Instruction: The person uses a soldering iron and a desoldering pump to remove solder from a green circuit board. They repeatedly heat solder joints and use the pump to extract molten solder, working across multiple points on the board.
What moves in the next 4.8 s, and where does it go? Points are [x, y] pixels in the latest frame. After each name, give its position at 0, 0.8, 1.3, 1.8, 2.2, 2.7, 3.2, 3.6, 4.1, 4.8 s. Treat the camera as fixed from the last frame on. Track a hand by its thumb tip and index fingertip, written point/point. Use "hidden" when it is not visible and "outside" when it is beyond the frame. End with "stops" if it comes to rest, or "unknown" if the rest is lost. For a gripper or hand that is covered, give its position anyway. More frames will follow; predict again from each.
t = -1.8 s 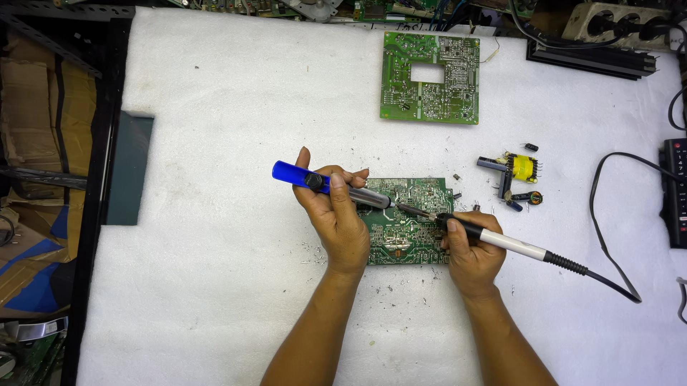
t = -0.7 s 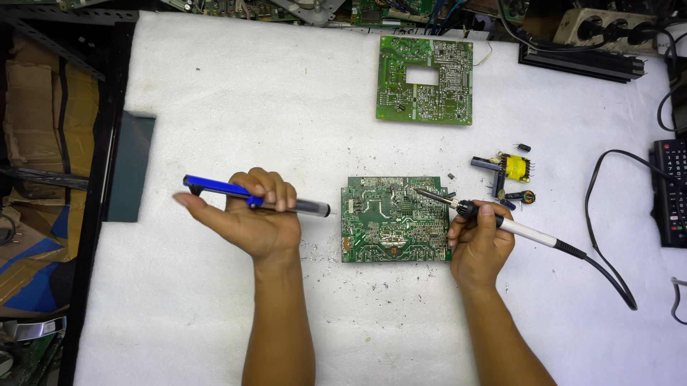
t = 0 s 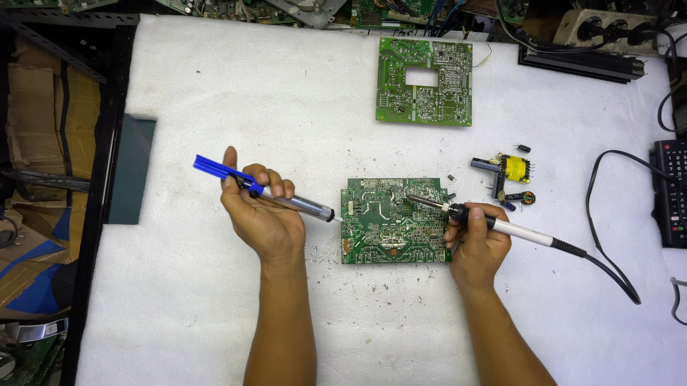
blue and silver desoldering pump: [267, 192] [338, 206] [338, 207] [322, 201] [314, 189] [324, 188] stops
white and black soldering iron: [497, 225] [449, 253] [448, 254] [475, 243] [552, 227] [489, 224] [486, 224] [484, 227] [484, 227] [484, 217]
left hand: [230, 177]/[232, 152] [293, 190]/[304, 169] [296, 193]/[302, 170] [289, 189]/[285, 168] [315, 181]/[285, 159] [329, 183]/[297, 159] [322, 186]/[296, 160] stops
right hand: [476, 209]/[468, 207] [414, 249]/[439, 225] [412, 244]/[438, 227] [444, 227]/[470, 212] [549, 214]/[531, 196] [474, 211]/[458, 208] [470, 212]/[455, 208] [464, 215]/[451, 210] [461, 215]/[450, 210] [460, 210]/[454, 207]

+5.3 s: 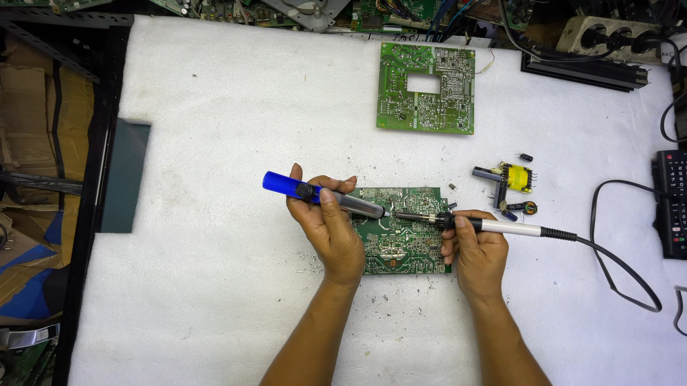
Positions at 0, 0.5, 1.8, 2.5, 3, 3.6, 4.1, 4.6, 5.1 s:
blue and silver desoldering pump: [326, 197] [338, 197] [284, 198] [321, 194] [322, 193] stops
left hand: [324, 194]/[297, 170] [343, 194]/[317, 169] [265, 189]/[249, 164] [321, 187]/[293, 163] [321, 187]/[294, 164] [326, 188]/[299, 165] stops
right hand: [460, 216]/[454, 216] [486, 217]/[469, 219] [474, 220]/[463, 219] [470, 219]/[459, 221] [469, 219]/[458, 221] [461, 221]/[457, 222] stops

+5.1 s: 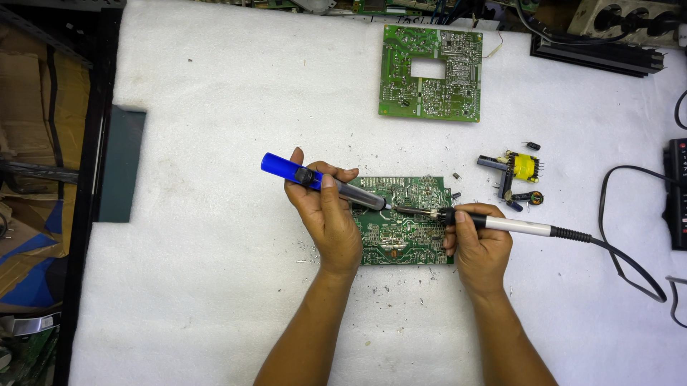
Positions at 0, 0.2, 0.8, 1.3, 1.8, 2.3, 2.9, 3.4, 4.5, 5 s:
blue and silver desoldering pump: [326, 184] [326, 184] [324, 184] [311, 186] [320, 186] [322, 186] [324, 185] [324, 185] [327, 185] [348, 190]
left hand: [326, 180]/[300, 155] [326, 180]/[299, 155] [324, 179]/[297, 154] [308, 180]/[279, 156] [320, 182]/[291, 157] [322, 181]/[296, 156] [325, 180]/[299, 156] [325, 181]/[297, 156] [328, 181]/[300, 156] [355, 188]/[335, 162]
right hand: [460, 214]/[457, 211] [459, 215]/[458, 211] [460, 211]/[458, 214] [458, 210]/[456, 218] [468, 208]/[463, 218] [461, 210]/[459, 216] [457, 212]/[457, 215] [456, 214]/[457, 217] [454, 216]/[455, 212] [480, 204]/[474, 206]

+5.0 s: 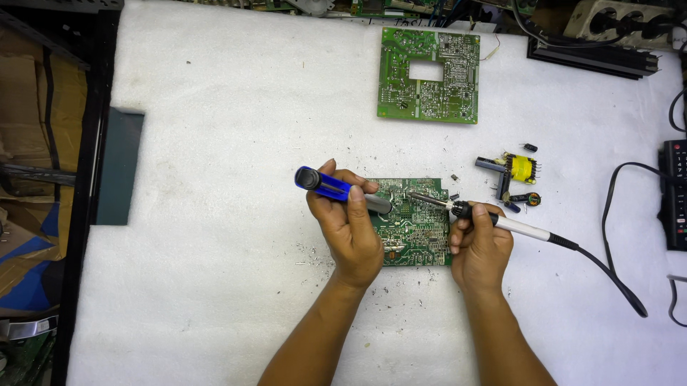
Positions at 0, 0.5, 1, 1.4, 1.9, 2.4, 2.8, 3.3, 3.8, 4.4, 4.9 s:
blue and silver desoldering pump: [347, 193] [250, 203] [249, 201] [271, 192] [340, 205] [297, 191] [315, 185] stops
white and black soldering iron: [497, 221] [494, 221] [493, 221] [496, 233] [455, 254] [515, 232] [528, 231] [488, 232] stops
left hand: [353, 191]/[334, 165] [207, 188]/[225, 167] [218, 191]/[208, 163] [251, 183]/[230, 158] [321, 191]/[306, 167] [296, 183]/[269, 159] [317, 183]/[284, 154] [320, 185]/[287, 155] stops
right hand: [478, 206]/[472, 208] [474, 206]/[467, 204] [472, 206]/[465, 205] [471, 217]/[477, 202] [416, 246]/[439, 221] [489, 212]/[507, 197] [517, 214]/[497, 205] [466, 216]/[456, 215] [463, 216]/[454, 215] [466, 214]/[455, 214] [468, 213]/[456, 214]

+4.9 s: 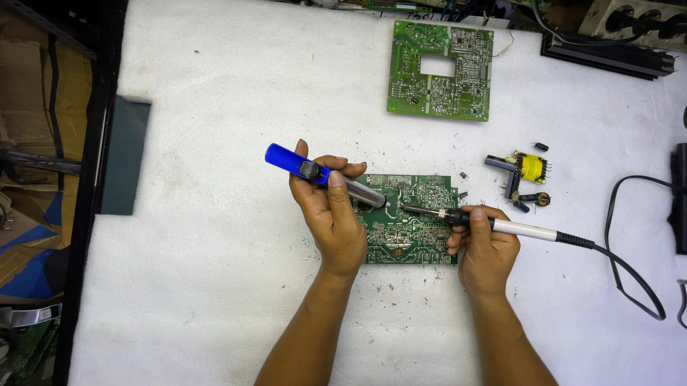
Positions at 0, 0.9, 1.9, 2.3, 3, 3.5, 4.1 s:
white and black soldering iron: [497, 225] [497, 222] [495, 225] [495, 223] [494, 225] [493, 225] [526, 220]
left hand: [332, 177]/[302, 147] [336, 177]/[305, 147] [337, 178]/[308, 147] [334, 177]/[305, 147] [338, 178]/[306, 147] [338, 178]/[308, 146] [344, 180]/[319, 149]
right hand: [477, 210]/[465, 211] [470, 209]/[462, 207] [466, 212]/[469, 212] [464, 213]/[467, 212] [462, 215]/[467, 212] [460, 217]/[466, 214] [510, 205]/[503, 203]

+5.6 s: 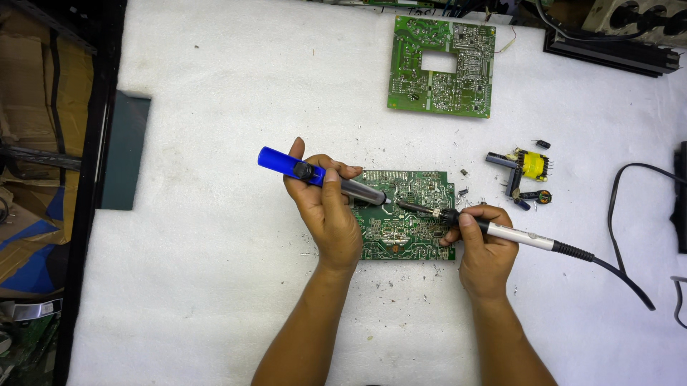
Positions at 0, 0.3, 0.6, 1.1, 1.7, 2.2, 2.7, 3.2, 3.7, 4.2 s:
blue and silver desoldering pump: [324, 179] [324, 178] [326, 178] [327, 178] [328, 179] [328, 178] [337, 180] [256, 202] [258, 188] [315, 177]
white and black soldering iron: [493, 229] [493, 229] [492, 227] [494, 224] [492, 226] [492, 226] [501, 222] [509, 223] [492, 227] [491, 229]
left hand: [332, 173]/[300, 145] [333, 172]/[301, 144] [334, 173]/[304, 144] [335, 174]/[305, 145] [338, 173]/[308, 145] [337, 175]/[307, 146] [346, 178]/[320, 148] [186, 214]/[268, 202] [224, 184]/[215, 151] [312, 169]/[290, 143]
right hand: [464, 216]/[465, 215] [462, 216]/[464, 215] [458, 215]/[463, 213] [461, 212]/[462, 211] [457, 214]/[462, 210] [456, 216]/[462, 212] [475, 211]/[473, 207] [489, 207]/[485, 205] [462, 214]/[465, 211] [460, 217]/[461, 213]

